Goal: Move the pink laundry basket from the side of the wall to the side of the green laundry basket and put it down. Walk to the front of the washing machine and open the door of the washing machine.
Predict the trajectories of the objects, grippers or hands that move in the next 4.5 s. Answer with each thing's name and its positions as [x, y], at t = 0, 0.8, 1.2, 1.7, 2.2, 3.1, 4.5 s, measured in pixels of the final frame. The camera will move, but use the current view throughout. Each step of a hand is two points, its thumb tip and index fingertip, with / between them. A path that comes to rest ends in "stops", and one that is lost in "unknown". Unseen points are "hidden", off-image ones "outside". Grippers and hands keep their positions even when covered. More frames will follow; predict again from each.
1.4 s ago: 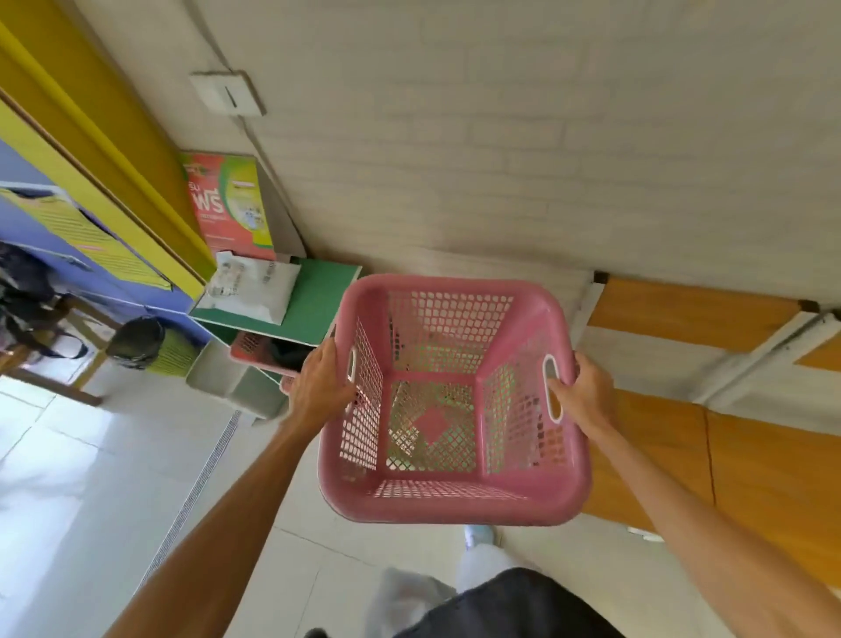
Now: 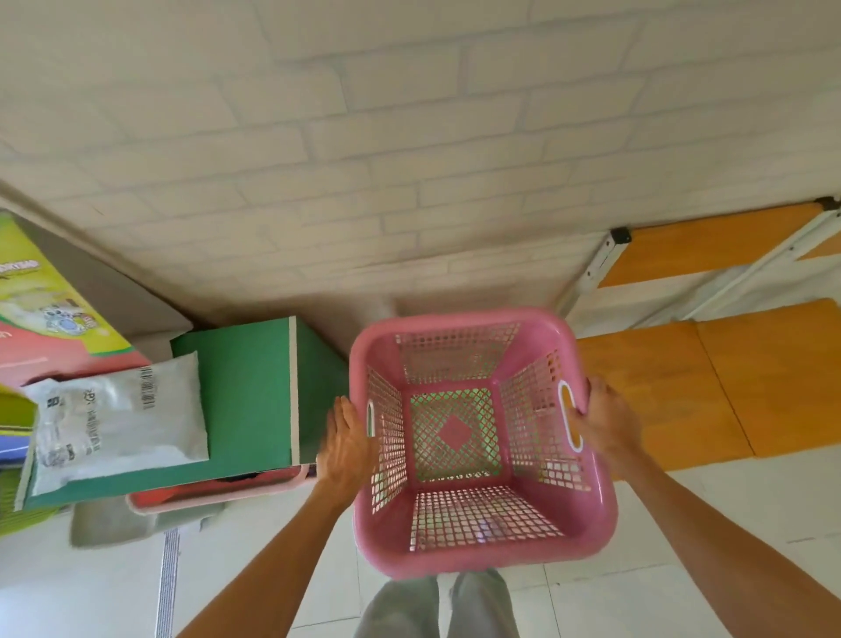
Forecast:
pink laundry basket: [476, 441] [470, 443] [469, 438] [466, 438] [459, 433] [454, 406] [454, 406]
left hand: [370, 440]/[344, 401] [380, 448]/[367, 427] [384, 443]/[368, 418] [382, 445]/[368, 423] [378, 443]/[361, 422] [453, 503]/[393, 441] outside
right hand: [569, 405]/[588, 391] [529, 414]/[535, 405] [529, 416]/[535, 406] [527, 414]/[533, 403] [519, 410]/[526, 397] [552, 452]/[569, 466] outside

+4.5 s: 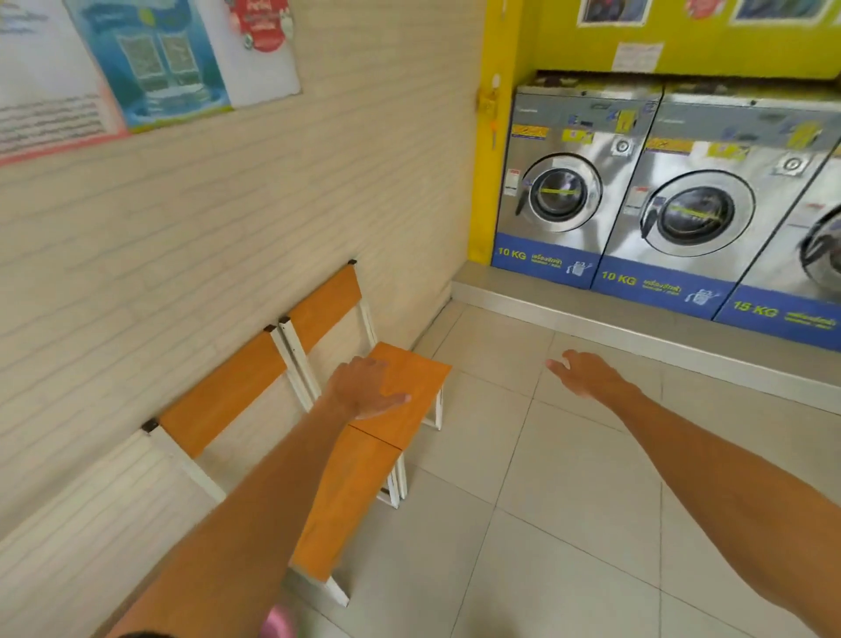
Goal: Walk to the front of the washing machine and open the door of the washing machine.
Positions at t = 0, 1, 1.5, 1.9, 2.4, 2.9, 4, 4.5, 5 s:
round washing machine door: [698, 212] [698, 212] [698, 212] [698, 212] [698, 212] [698, 212] [701, 217] [725, 237] [728, 239]
left hand: [410, 396]/[385, 364] [545, 213]/[537, 199] [572, 190]/[566, 179] [614, 164]/[611, 155] [628, 166]/[637, 160] [637, 174]/[652, 175] [644, 178]/[659, 173] [636, 186]/[655, 177] [631, 189]/[653, 178]
right hand: [548, 361]/[567, 360] [632, 236]/[647, 231] [643, 204]/[657, 208] [668, 182]/[679, 188] [659, 184]/[665, 194] [650, 203]/[662, 211] [660, 232]/[666, 231] [701, 257]/[707, 252] [712, 259]/[717, 255]

